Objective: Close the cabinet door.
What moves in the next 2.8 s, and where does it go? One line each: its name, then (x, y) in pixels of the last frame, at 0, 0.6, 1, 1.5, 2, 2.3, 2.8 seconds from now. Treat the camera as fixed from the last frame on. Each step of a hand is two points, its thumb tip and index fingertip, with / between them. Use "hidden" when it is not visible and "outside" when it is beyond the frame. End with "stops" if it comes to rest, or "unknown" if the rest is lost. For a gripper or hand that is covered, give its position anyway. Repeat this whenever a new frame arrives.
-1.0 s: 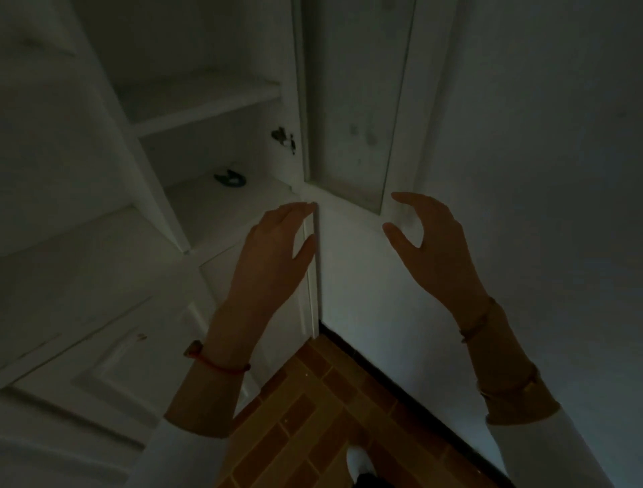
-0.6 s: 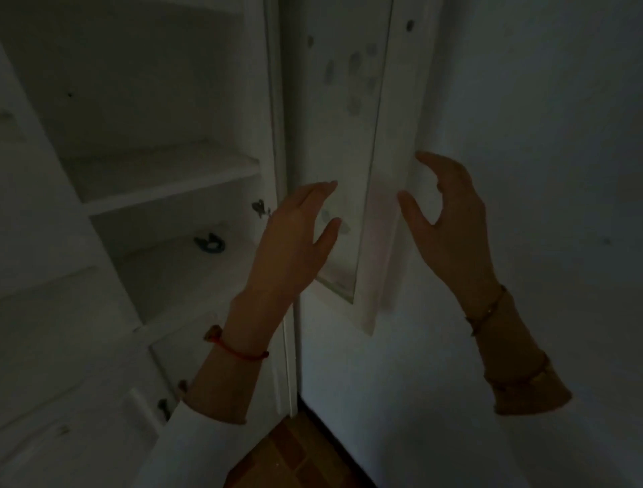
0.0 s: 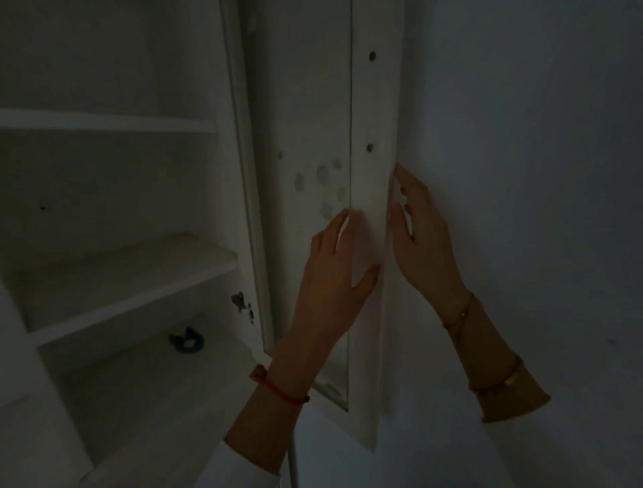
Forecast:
white glass-paneled cabinet door: (323, 186) (307, 189) (236, 203) (165, 195) (148, 173) (140, 169) (142, 175)
left hand: (378, 264)/(353, 214) (349, 281)/(320, 229) (252, 303)/(220, 254) (100, 318)/(50, 278) (22, 296)/outside (16, 291)/outside (17, 290)/outside
right hand: (396, 204)/(402, 170) (364, 216)/(362, 178) (261, 231)/(248, 184) (71, 265)/(52, 197) (1, 273)/outside (1, 264)/outside outside

